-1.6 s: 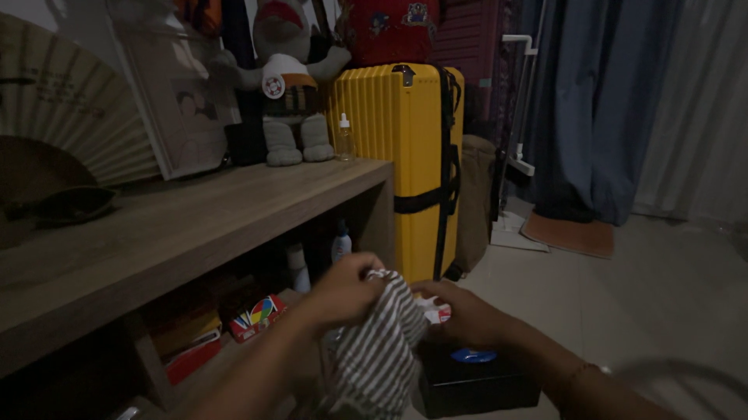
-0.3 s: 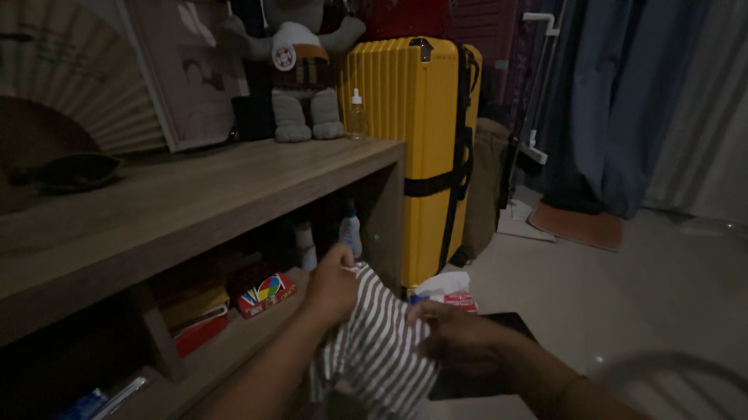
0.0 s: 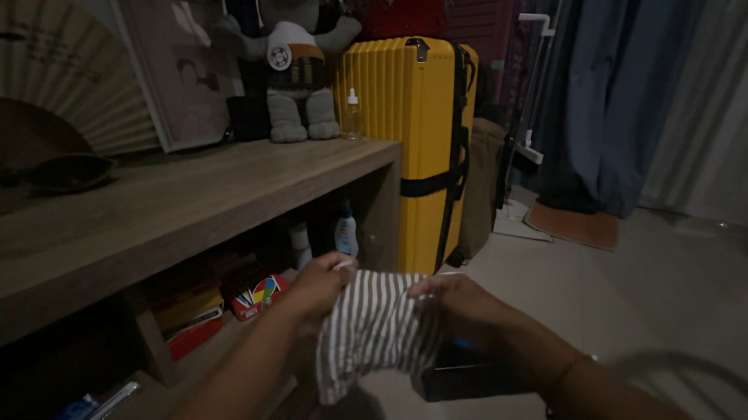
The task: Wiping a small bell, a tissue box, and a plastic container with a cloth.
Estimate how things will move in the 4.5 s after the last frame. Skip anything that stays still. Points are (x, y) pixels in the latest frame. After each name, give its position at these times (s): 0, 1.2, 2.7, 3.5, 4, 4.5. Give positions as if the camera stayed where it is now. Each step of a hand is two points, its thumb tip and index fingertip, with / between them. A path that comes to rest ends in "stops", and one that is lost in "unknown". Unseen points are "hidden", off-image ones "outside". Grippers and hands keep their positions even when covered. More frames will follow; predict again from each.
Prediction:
striped cloth: (376, 324) (395, 301) (498, 348) (504, 351) (504, 350) (489, 309)
black tissue box: (473, 367) (473, 367) (473, 367) (480, 353) (476, 359) (442, 331)
left hand: (355, 270)/(362, 265) (358, 286)/(353, 283) (466, 342)/(459, 336) (442, 354)/(435, 372) (426, 362)/(435, 368) (389, 344)/(389, 333)
right hand: (424, 298)/(411, 299) (434, 296)/(430, 270) (524, 330)/(523, 333) (531, 334)/(529, 338) (536, 332)/(533, 336) (521, 277)/(523, 279)

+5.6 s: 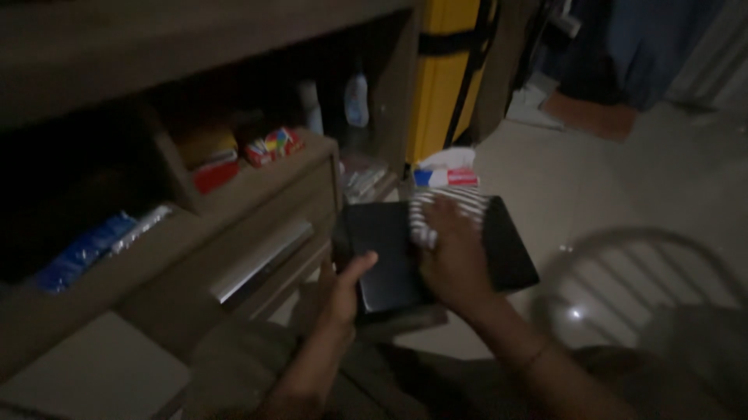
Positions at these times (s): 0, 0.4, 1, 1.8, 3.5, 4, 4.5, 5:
striped cloth: (448, 213) (453, 227) (430, 234) (456, 222) (453, 214) (420, 244) (391, 271) (430, 224)
black tissue box: (421, 257) (417, 273) (408, 279) (410, 286) (391, 286) (412, 246) (382, 269) (376, 274)
left hand: (372, 255)/(358, 244) (363, 277)/(360, 264) (357, 285)/(366, 286) (360, 295)/(359, 286) (325, 306)/(347, 303) (308, 304)/(338, 298) (311, 303)/(345, 297) (312, 293)/(351, 297)
right hand: (430, 246)/(426, 207) (457, 258)/(437, 225) (442, 274)/(419, 234) (451, 248)/(437, 217) (428, 267)/(438, 231) unknown

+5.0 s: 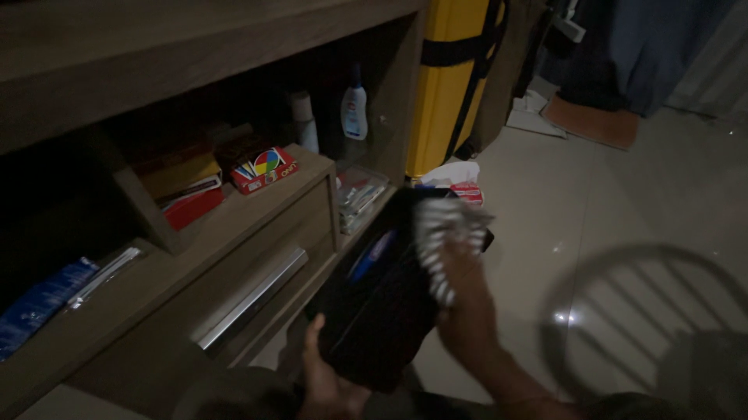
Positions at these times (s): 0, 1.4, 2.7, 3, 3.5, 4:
striped cloth: (445, 237) (494, 197) (420, 339) (434, 335) (499, 214) (433, 204)
black tissue box: (386, 292) (408, 287) (389, 274) (395, 275) (392, 279) (365, 288)
left hand: (317, 314)/(357, 315) (321, 322)/(348, 330) (321, 347)/(309, 321) (331, 337)/(330, 320) (321, 320)/(345, 313) (319, 326)/(337, 322)
right hand: (436, 301)/(431, 253) (496, 203)/(491, 216) (425, 286)/(406, 288) (442, 301)/(423, 302) (511, 208)/(492, 224) (441, 274)/(420, 232)

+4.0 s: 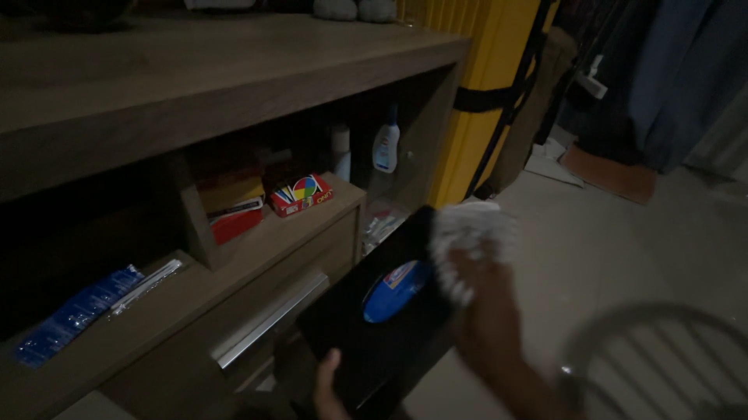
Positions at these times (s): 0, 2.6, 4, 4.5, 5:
striped cloth: (467, 239) (356, 301) (482, 266) (354, 322) (405, 312)
black tissue box: (386, 315) hidden hidden hidden (410, 332)
right hand: (472, 308)/(453, 265) (382, 345)/(357, 321) (475, 311)/(476, 271) (388, 380)/(368, 337) (456, 372)/(420, 337)

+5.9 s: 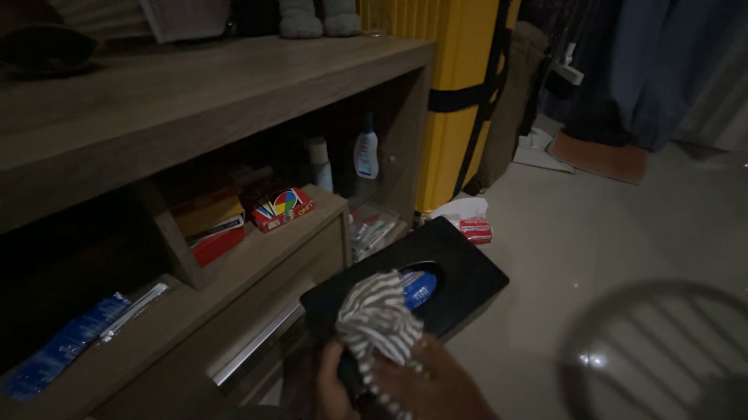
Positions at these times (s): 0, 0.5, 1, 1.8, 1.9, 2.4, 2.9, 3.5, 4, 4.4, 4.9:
striped cloth: (378, 321) (389, 294) (493, 256) (522, 261) (546, 246) (542, 247) (423, 290) (425, 193) (413, 90) (348, 57) (349, 68)
black tissue box: (415, 297) (433, 293) (407, 304) (416, 262) (414, 262) (420, 230) (439, 165) (341, 50) outside outside outside
left hand: (335, 340)/(354, 328) (349, 323)/(363, 319) (340, 309)/(356, 310) (340, 288)/(367, 279) (341, 290)/(367, 282) (314, 260)/(343, 268) (292, 205)/(336, 219) (124, 39)/(205, 81) outside outside outside
right hand: (463, 381)/(440, 344) (417, 354)/(399, 311) (519, 315)/(497, 287) (488, 289)/(495, 259) (524, 256)/(512, 255) (564, 223)/(546, 213) (446, 237)/(424, 233) (472, 116)/(467, 150) outside outside outside/(354, 8)

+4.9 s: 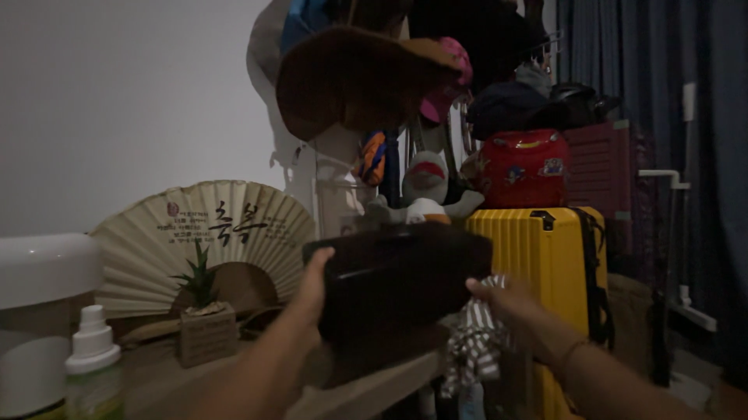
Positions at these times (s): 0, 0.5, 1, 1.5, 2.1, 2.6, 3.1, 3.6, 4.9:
striped cloth: (475, 341) (468, 360) (465, 356) (464, 353) (462, 356) (440, 367) (441, 374) (441, 381) outside
black tissue box: (400, 286) (397, 316) (395, 314) (396, 314) (395, 310) (377, 300) (371, 305) (374, 301) (434, 299)
left hand: (331, 246)/(361, 270) (348, 270)/(361, 303) (346, 272)/(350, 313) (344, 277)/(346, 307) (390, 308)/(368, 276) (366, 307)/(353, 279) (354, 310)/(342, 279) (364, 306)/(344, 267) outside
right hand: (471, 282)/(475, 295) (463, 306)/(469, 315) (455, 301)/(461, 306) (453, 303)/(458, 314) (440, 306)/(450, 304) (400, 328)/(404, 312) (395, 335)/(395, 316) (413, 328)/(410, 319) outside

